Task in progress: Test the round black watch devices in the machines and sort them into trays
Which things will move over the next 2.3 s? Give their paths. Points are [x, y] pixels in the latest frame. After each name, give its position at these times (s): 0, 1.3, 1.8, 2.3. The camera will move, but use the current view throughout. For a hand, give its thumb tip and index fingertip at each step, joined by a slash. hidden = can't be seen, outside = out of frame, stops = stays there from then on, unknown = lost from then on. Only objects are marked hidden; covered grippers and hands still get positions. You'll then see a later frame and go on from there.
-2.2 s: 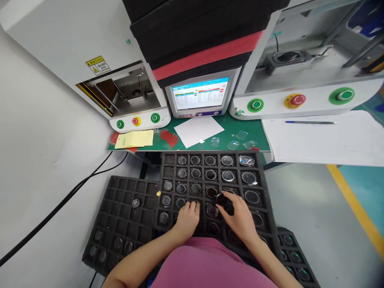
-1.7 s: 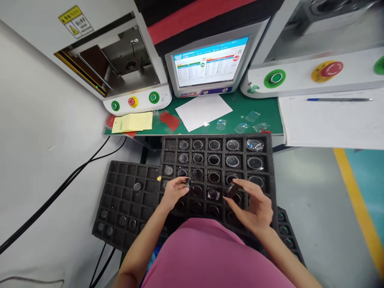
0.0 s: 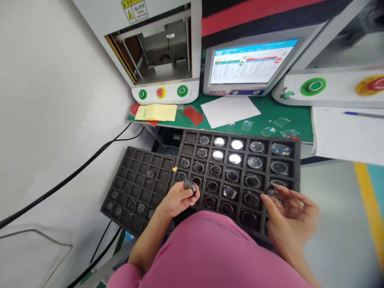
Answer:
round black watch device: [272, 190] [248, 109] stops
round black watch device: [190, 186] [219, 107] stops
round black watch device: [164, 58] hidden hidden [185, 112]
round black watch device: [383, 16] [383, 16] [360, 69] [339, 115]
left hand: [194, 193]/[194, 192] [174, 47]/[170, 48] unknown
right hand: [263, 194]/[287, 193] outside unknown

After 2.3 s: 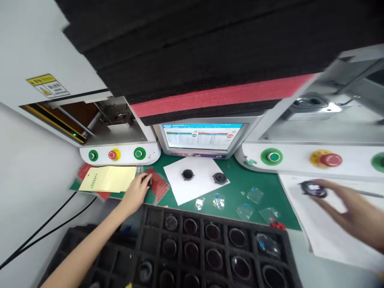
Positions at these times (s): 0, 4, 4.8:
round black watch device: [220, 178] [302, 96] [321, 104]
round black watch device: [188, 174] [119, 114] [92, 127]
round black watch device: [314, 190] [299, 202] [299, 202]
left hand: [144, 183]/[149, 174] [122, 112]/[116, 110] [125, 231]/[134, 224]
right hand: [310, 203]/[304, 190] [318, 81]/[308, 84] [186, 165]/[189, 160]

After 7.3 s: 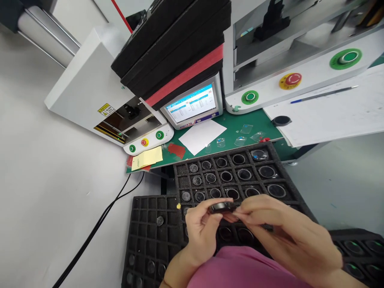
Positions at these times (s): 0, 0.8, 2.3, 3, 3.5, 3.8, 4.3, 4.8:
round black watch device: [223, 207] [180, 193] [187, 188] [186, 183] stops
round black watch device: [282, 121] [282, 121] [282, 121] [282, 121] [276, 120] [272, 117] [230, 191] [229, 198]
clear protective film with blue tab: [221, 142] [212, 145] [192, 186] hidden hidden hidden hidden hidden
left hand: [218, 206]/[226, 198] [180, 189]/[184, 187] [188, 187]/[190, 186] [182, 186]/[186, 182] [192, 190]/[194, 185] [203, 187]/[202, 180] [227, 190]/[234, 188] [233, 203]/[233, 198]
right hand: [246, 222]/[247, 236] [210, 149]/[213, 136] [238, 178]/[254, 171] [250, 189]/[261, 181] [272, 111]/[282, 105] [261, 108]/[273, 101] [237, 193]/[238, 165] [244, 199]/[249, 190]

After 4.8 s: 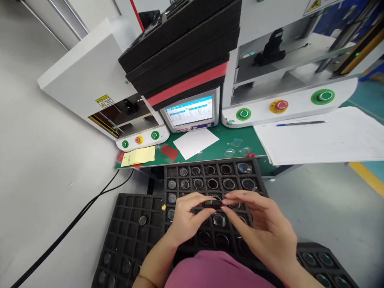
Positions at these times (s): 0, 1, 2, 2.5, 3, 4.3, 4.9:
round black watch device: [213, 204] [216, 207] [204, 199] [175, 197] [174, 198] [185, 194] [192, 193]
clear protective film: [199, 153] [199, 153] [199, 153] [199, 153] [199, 153] [199, 197] [193, 199]
left hand: [217, 208]/[218, 204] [219, 214]/[220, 207] [205, 198]/[208, 194] [179, 196]/[179, 194] [176, 198]/[179, 195] [191, 193]/[191, 192] [189, 189]/[196, 189]
right hand: [227, 206]/[233, 198] [232, 209]/[229, 203] [232, 185]/[234, 180] [253, 145]/[256, 145] unknown

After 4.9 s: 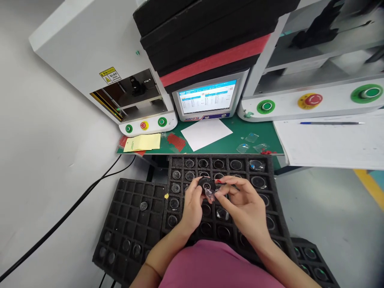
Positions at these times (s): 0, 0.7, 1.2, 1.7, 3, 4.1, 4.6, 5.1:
round black watch device: [206, 186] [212, 187] [329, 125] [322, 138] hidden [321, 141] stops
round black watch device: [143, 206] [143, 206] [143, 206] [143, 206] [140, 210] [196, 202] [196, 199] [201, 203]
left hand: [203, 182]/[208, 182] [212, 186]/[214, 179] [196, 188]/[198, 187] [178, 195]/[179, 192] [146, 202]/[143, 202] [198, 205]/[204, 182] [200, 199]/[205, 181] [207, 218]/[208, 188]
right hand: [217, 191]/[225, 186] [214, 190]/[223, 180] [347, 112]/[351, 113] [312, 137]/[343, 132] [230, 195]/[249, 192] [219, 195]/[232, 190] [212, 199]/[223, 188] [221, 198]/[235, 193]

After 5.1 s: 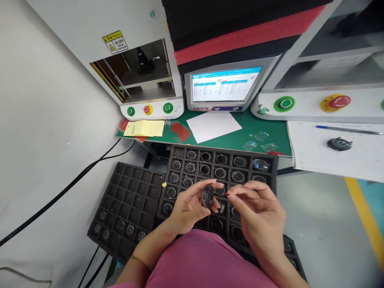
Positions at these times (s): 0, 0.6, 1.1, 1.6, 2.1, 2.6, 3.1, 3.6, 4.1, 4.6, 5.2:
round black watch device: [208, 197] [214, 204] [222, 215] [218, 216] [225, 216] [226, 215] [228, 201] [254, 211] [251, 222] [239, 220] [231, 208]
left hand: [213, 213]/[216, 182] [219, 223]/[219, 185] [224, 242]/[225, 194] [225, 242]/[225, 195] [231, 244]/[226, 198] [228, 241]/[227, 201] [219, 223]/[221, 187] [232, 211]/[241, 201] [229, 214]/[236, 210] [219, 206]/[233, 219] [223, 210]/[236, 197]
right hand: [228, 193]/[244, 189] [235, 199]/[260, 195] [235, 199]/[268, 200] [241, 206]/[268, 213] [229, 226]/[244, 215] [227, 224]/[240, 210] [237, 207]/[218, 184] [238, 198]/[228, 196] [256, 216]/[238, 194] [226, 231]/[260, 206] [248, 216]/[232, 208]

